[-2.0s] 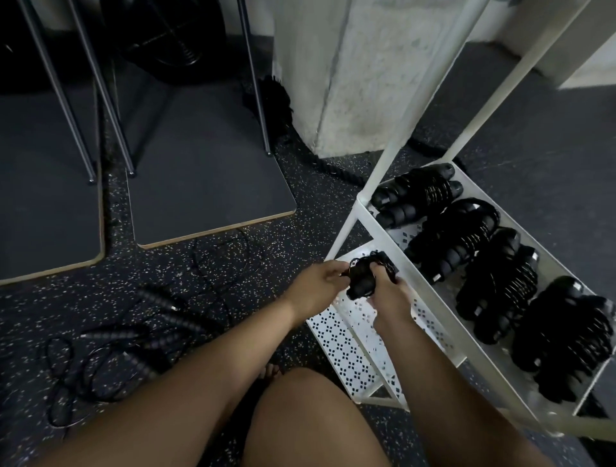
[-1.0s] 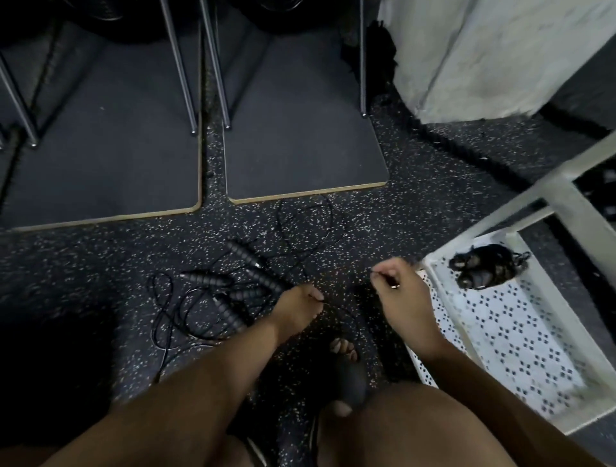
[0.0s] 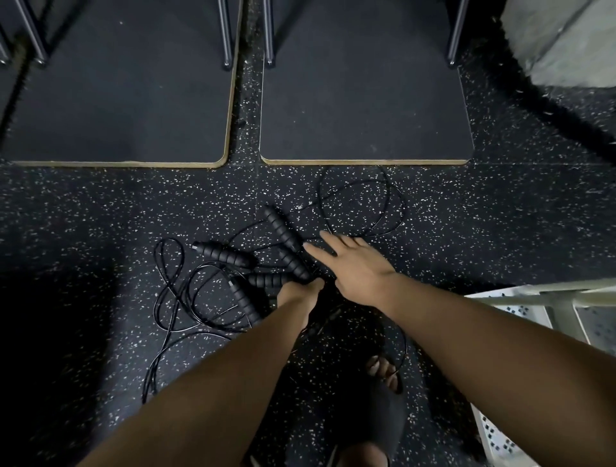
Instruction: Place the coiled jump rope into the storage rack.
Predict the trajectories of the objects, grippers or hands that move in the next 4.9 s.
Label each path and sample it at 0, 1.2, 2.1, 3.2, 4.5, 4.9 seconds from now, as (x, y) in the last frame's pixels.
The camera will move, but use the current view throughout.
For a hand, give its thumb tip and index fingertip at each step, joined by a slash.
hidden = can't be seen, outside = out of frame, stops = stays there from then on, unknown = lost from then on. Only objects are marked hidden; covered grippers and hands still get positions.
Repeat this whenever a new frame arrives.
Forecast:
black jump rope with foam handles: (296, 267) (299, 85) outside outside (258, 231) (297, 186)
left hand: (321, 280)/(307, 292) (251, 124)/(240, 103) (152, 173)/(140, 216) unknown
right hand: (341, 272)/(307, 237) (262, 114)/(323, 86) unknown

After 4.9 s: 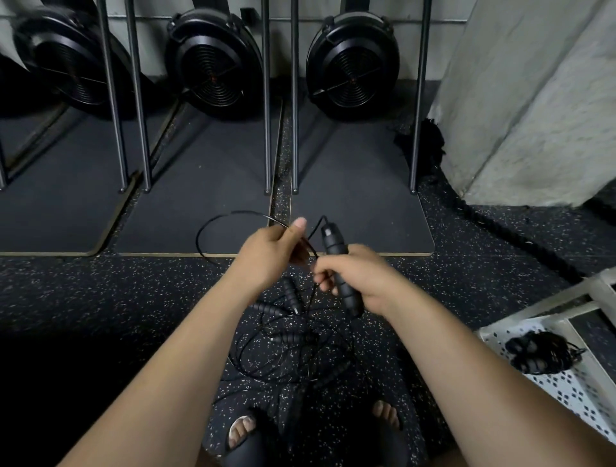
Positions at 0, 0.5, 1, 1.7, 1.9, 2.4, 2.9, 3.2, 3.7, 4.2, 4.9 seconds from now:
black jump rope with foam handles: (342, 270) (409, 215) (382, 246) (341, 276) (358, 250) (407, 209) (370, 257) (345, 277) (351, 257) (413, 212) (355, 266)
left hand: (302, 217)/(305, 248) (349, 292)/(355, 294) (333, 247)/(330, 258) (298, 202)/(304, 212) (322, 250)/(328, 241) (334, 297)/(341, 300) (324, 235)/(321, 242) (311, 207)/(306, 221) (309, 236)/(317, 237) (345, 294)/(353, 299) (319, 222)/(311, 241)
right hand: (315, 273)/(315, 269) (377, 190)/(386, 191) (352, 239)/(347, 231) (318, 280)/(317, 281) (327, 251)/(328, 249) (377, 186)/(371, 184) (343, 259)/(340, 252) (321, 283)/(319, 280) (324, 259)/(322, 255) (384, 187)/(374, 182) (328, 268)/(328, 263)

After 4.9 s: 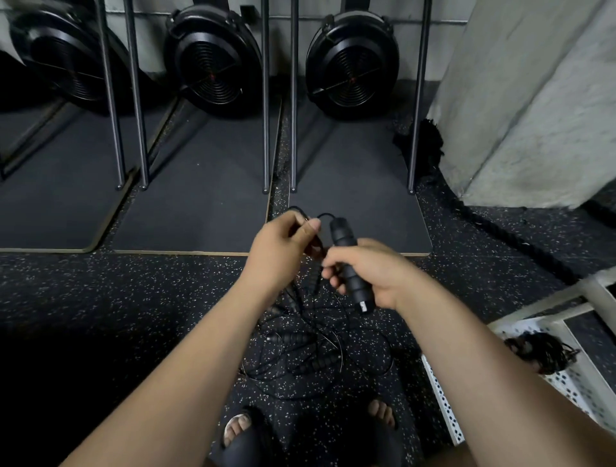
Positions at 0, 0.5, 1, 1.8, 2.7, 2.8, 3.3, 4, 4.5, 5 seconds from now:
black jump rope with foam handles: (351, 266) (339, 282) (374, 234) (377, 250) (350, 259) (359, 245) (407, 217) (350, 279) (334, 275) (378, 240)
left hand: (316, 221)/(307, 240) (285, 199)/(286, 220) (328, 250)/(337, 274) (336, 237)/(341, 257) (288, 220)/(307, 230) (295, 249)/(314, 248) (351, 295)/(356, 298) (315, 220)/(317, 236) (290, 199)/(295, 222) (344, 244)/(354, 278)
right hand: (324, 267)/(324, 262) (314, 283)/(312, 283) (337, 220)/(337, 217) (348, 251)/(343, 244) (322, 261)/(318, 254) (328, 245)/(321, 238) (380, 198)/(370, 190) (324, 284)/(312, 278) (306, 277)/(305, 276) (346, 220)/(340, 218)

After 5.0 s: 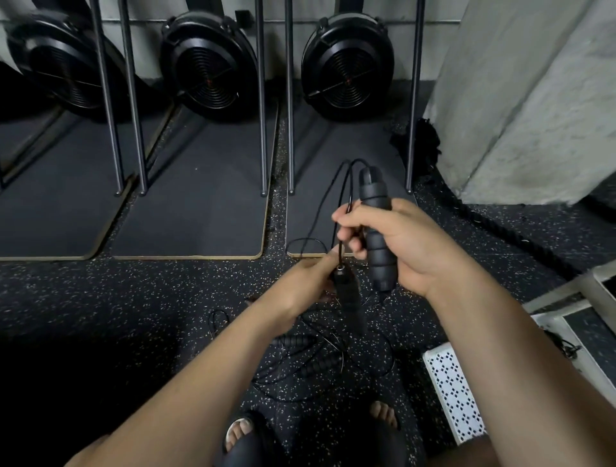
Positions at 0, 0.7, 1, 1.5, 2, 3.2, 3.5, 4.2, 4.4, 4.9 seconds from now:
black jump rope with foam handles: (373, 241) (348, 267) (322, 264) (316, 261) (321, 251) (376, 204) (348, 274) (367, 213) (356, 244) (316, 308)
left hand: (340, 246)/(351, 279) (325, 222)/(343, 252) (301, 216)/(325, 230) (302, 214)/(320, 228) (304, 211)/(313, 232) (323, 233)/(333, 250) (314, 226)/(319, 234) (316, 212)/(320, 218) (319, 220)/(318, 216) (328, 225)/(332, 240)
right hand: (340, 222)/(335, 220) (357, 211)/(352, 224) (336, 233)/(329, 245) (321, 228)/(310, 229) (307, 285)/(313, 201) (364, 237)/(373, 182) (379, 309)/(360, 289) (356, 246)/(355, 220) (364, 279)/(360, 252) (349, 343)/(318, 318)

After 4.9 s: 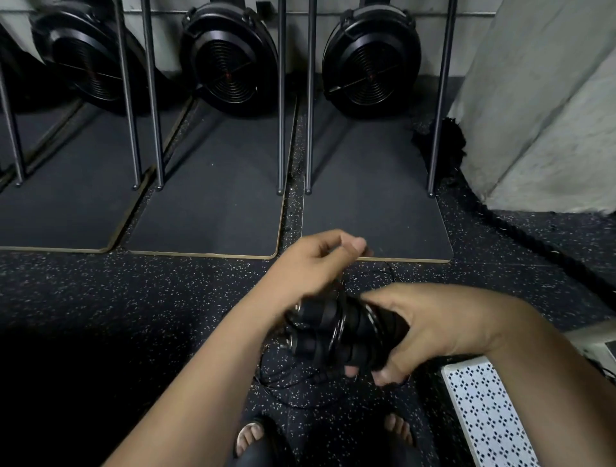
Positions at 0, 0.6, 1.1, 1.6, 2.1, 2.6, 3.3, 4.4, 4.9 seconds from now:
black jump rope with foam handles: (345, 332) (391, 243) (345, 340) (399, 211) (351, 327) (368, 239) (349, 325) (371, 247) (330, 368)
left hand: (359, 241)/(362, 257) (351, 243)/(352, 235) (358, 244)/(358, 250) (358, 243)/(361, 252) (358, 256)/(356, 237) (343, 243)/(346, 265) (369, 279)/(368, 248) (366, 272)/(352, 283) (375, 306)/(362, 292)
right hand: (382, 376)/(348, 345) (391, 278)/(401, 246) (386, 375)/(343, 333) (390, 243)/(386, 220) (380, 359)/(357, 320) (385, 296)/(357, 248) (370, 357)/(355, 315) (371, 280)/(391, 259) (372, 386)/(339, 347)

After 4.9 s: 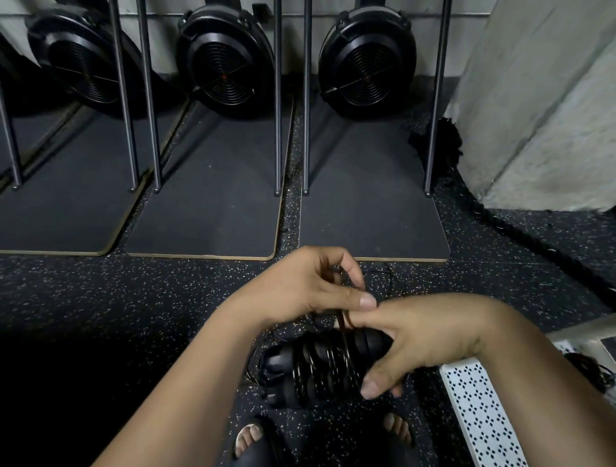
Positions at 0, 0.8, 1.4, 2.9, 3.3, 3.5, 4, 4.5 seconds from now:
black jump rope with foam handles: (325, 367) (345, 216) (370, 248) (359, 231) (363, 231) (371, 222) (363, 215) (373, 221)
left hand: (369, 305)/(356, 291) (342, 234)/(354, 247) (350, 271)/(368, 261) (322, 242)/(322, 213) (327, 235)/(337, 226) (331, 226)/(336, 216) (330, 247)/(320, 223) (337, 221)/(337, 215)
right hand: (366, 384)/(334, 346) (364, 237)/(343, 234) (359, 286)/(354, 243) (335, 268)/(354, 220) (336, 260)/(357, 224) (347, 248)/(368, 218) (343, 246)/(374, 223) (354, 240)/(360, 216)

